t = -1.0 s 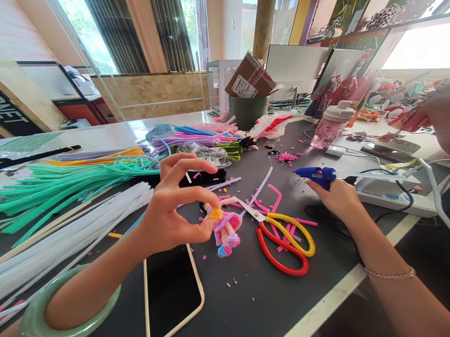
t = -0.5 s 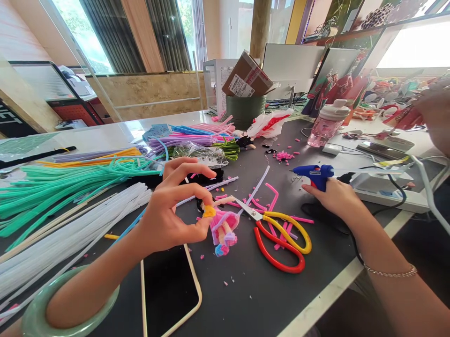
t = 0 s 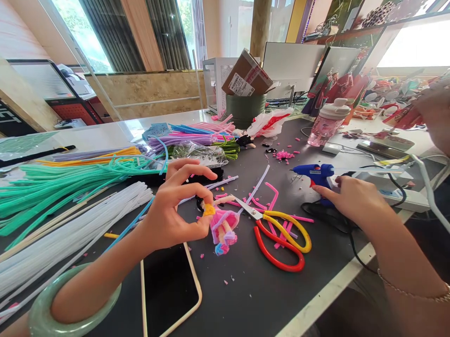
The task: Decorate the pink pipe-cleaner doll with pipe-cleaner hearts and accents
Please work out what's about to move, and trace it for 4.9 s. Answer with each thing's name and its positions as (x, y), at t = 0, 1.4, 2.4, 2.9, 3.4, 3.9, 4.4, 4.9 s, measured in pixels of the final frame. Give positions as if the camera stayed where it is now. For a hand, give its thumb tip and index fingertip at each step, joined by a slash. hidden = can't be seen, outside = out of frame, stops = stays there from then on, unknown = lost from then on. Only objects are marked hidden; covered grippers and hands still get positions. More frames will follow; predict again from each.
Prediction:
small yellow pipe-cleaner heart: (209, 211) (220, 223) (211, 212) (211, 211) (219, 224) (228, 237) stops
left hand: (204, 205)/(208, 213) (219, 228)/(224, 227) (212, 217)/(213, 216) (208, 214)/(214, 214) (214, 224)/(224, 222) (221, 235)/(230, 235) (224, 234)/(230, 234) (225, 233)/(233, 233)
right hand: (312, 184)/(326, 191) (259, 223)/(261, 213) (268, 217)/(254, 223) (267, 212)/(252, 217) (243, 239)/(239, 230) (245, 231)/(235, 230) (242, 228)/(234, 230) (244, 227)/(236, 229)

